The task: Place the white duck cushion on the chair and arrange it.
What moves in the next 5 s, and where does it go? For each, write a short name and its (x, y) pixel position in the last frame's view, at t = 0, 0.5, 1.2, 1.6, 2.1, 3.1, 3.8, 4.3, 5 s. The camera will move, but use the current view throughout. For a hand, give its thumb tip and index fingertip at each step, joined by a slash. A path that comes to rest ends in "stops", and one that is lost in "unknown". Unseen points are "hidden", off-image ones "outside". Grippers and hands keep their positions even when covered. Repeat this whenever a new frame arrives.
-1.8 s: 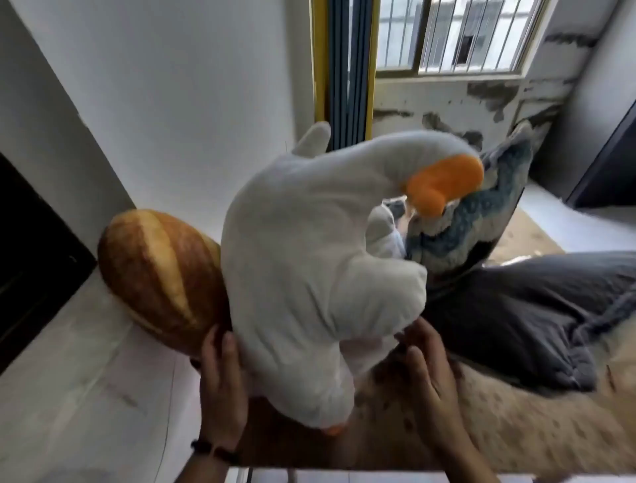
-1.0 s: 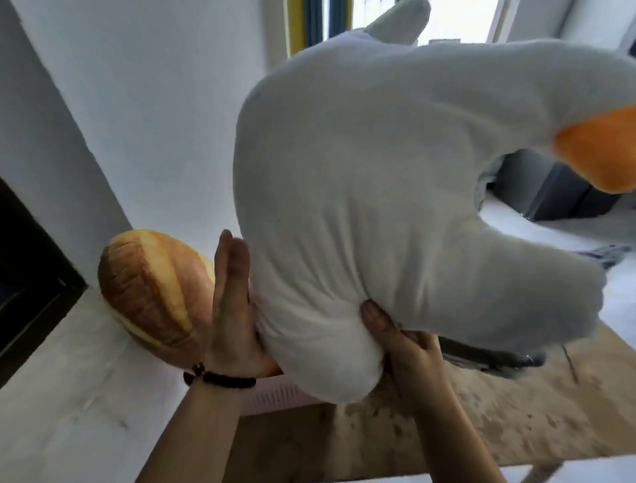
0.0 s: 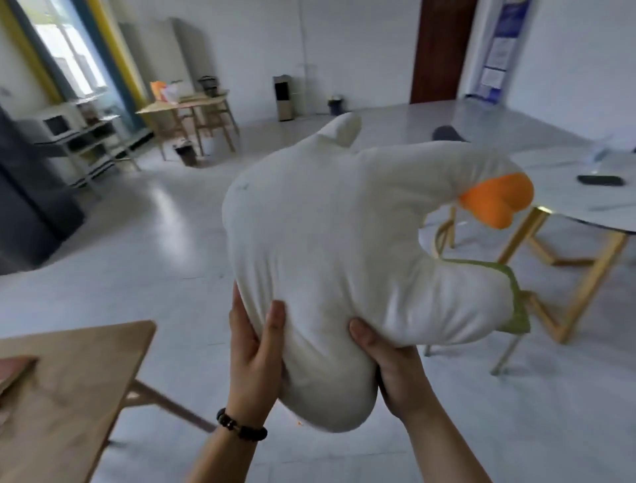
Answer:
white duck plush cushion: (326, 254) (381, 191) (404, 119) (416, 95) (458, 92) (454, 155) (450, 157) (451, 152) (449, 158)
left hand: (278, 301)/(251, 267) (358, 196)/(351, 186) (388, 120)/(388, 117) (401, 97)/(401, 96) (442, 95)/(446, 93) (446, 154)/(446, 164) (446, 152)/(441, 154) (451, 145)/(450, 144) (448, 151)/(447, 150)
right hand: (349, 330)/(349, 299) (393, 205)/(402, 207) (405, 124)/(415, 131) (415, 98)/(423, 104) (449, 94)/(462, 103) (442, 166)/(452, 163) (439, 171)/(441, 168) (452, 161)/(458, 163) (458, 164)/(461, 173)

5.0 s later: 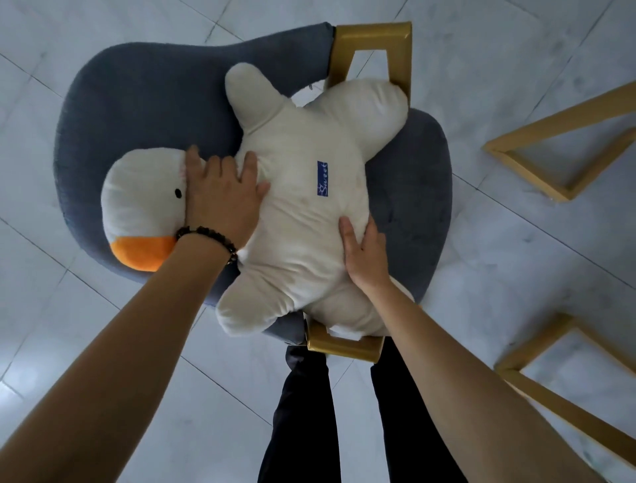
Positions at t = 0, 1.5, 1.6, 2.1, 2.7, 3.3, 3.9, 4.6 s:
white duck plush cushion: (286, 199) (268, 201) (266, 197) (271, 201) (267, 186) (280, 195) (283, 191) (282, 197)
left hand: (260, 182)/(241, 156) (320, 218)/(305, 178) (318, 219)/(302, 178) (292, 170)/(284, 133) (323, 262)/(320, 213) (156, 165)/(122, 166) (169, 142)/(147, 142) (272, 208)/(250, 153)
right hand: (343, 217)/(359, 208) (319, 131)/(327, 97) (329, 130)/(336, 97) (311, 269)/(325, 226) (366, 316)/(368, 275) (237, 255)/(255, 196) (256, 252)/(278, 193) (292, 279)/(332, 222)

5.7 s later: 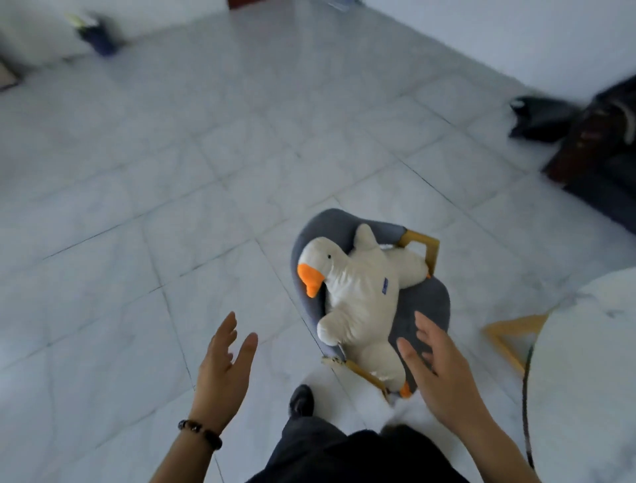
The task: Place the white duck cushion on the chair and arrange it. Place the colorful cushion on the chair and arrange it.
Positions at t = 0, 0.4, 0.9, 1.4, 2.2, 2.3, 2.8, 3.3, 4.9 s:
left hand: (251, 336)/(235, 311) outside unknown
right hand: (403, 339)/(414, 308) (337, 449)/(330, 398) outside unknown

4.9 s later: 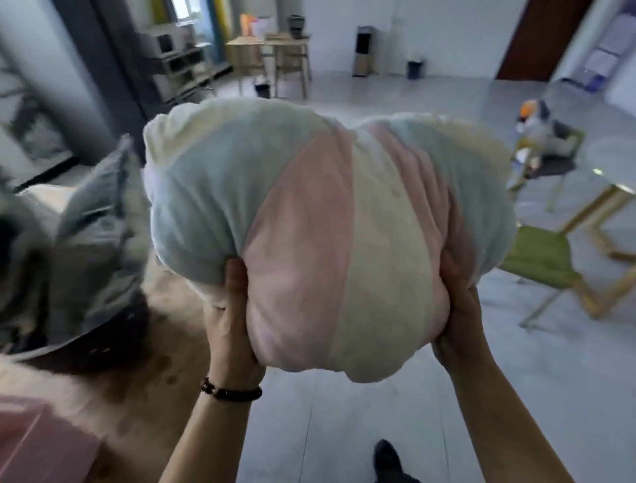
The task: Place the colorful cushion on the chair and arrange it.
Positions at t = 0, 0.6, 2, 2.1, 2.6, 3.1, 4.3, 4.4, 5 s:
pastel striped shell cushion: (333, 239) (570, 243) (548, 211) (534, 223) (514, 230) (509, 217) stops
left hand: (232, 253)/(255, 252) (548, 202)/(528, 209) (558, 170)/(535, 180) (538, 184)/(518, 195) (519, 205)/(501, 216) (525, 195)/(505, 193) (530, 215)/(525, 214) (529, 212)/(523, 212) (525, 223)/(521, 215)
right hand: (438, 261)/(424, 241) outside (579, 211)/(579, 207) (559, 222)/(558, 222) (553, 231)/(553, 241) (533, 217)/(522, 230) (522, 235)/(527, 240) (524, 240)/(529, 245) (534, 229)/(535, 235)

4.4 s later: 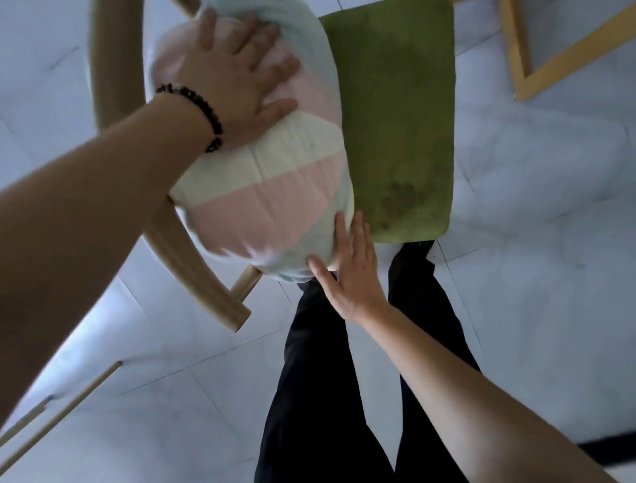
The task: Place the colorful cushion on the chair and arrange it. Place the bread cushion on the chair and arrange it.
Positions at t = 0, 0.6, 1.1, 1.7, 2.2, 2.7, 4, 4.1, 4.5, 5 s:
pastel striped shell cushion: (256, 141) (260, 137) (266, 132) (273, 145) (256, 135) (266, 168) stops
left hand: (292, 97)/(287, 52) (293, 195)/(269, 143) (303, 174)/(286, 124) (245, 63)/(227, 29) (293, 96)/(272, 46) unknown
right hand: (311, 256)/(342, 212) (342, 139)/(362, 112) (302, 44)/(318, 17) (334, 209)/(357, 188) (296, 270)/(344, 211) unknown

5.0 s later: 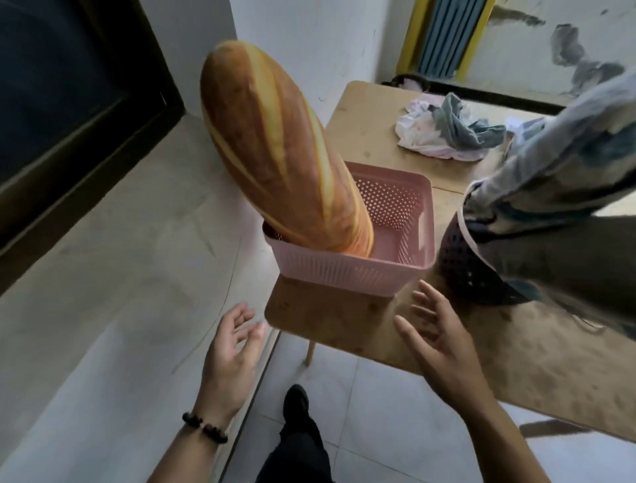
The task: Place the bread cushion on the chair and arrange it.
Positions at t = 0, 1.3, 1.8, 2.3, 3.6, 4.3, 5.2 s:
bread loaf cushion: (286, 159) (400, 129) outside hidden hidden hidden hidden
left hand: (260, 314)/(247, 296) (328, 235)/(313, 258) (377, 108)/(381, 120) unknown
right hand: (395, 321)/(417, 278) (395, 175)/(432, 166) outside unknown

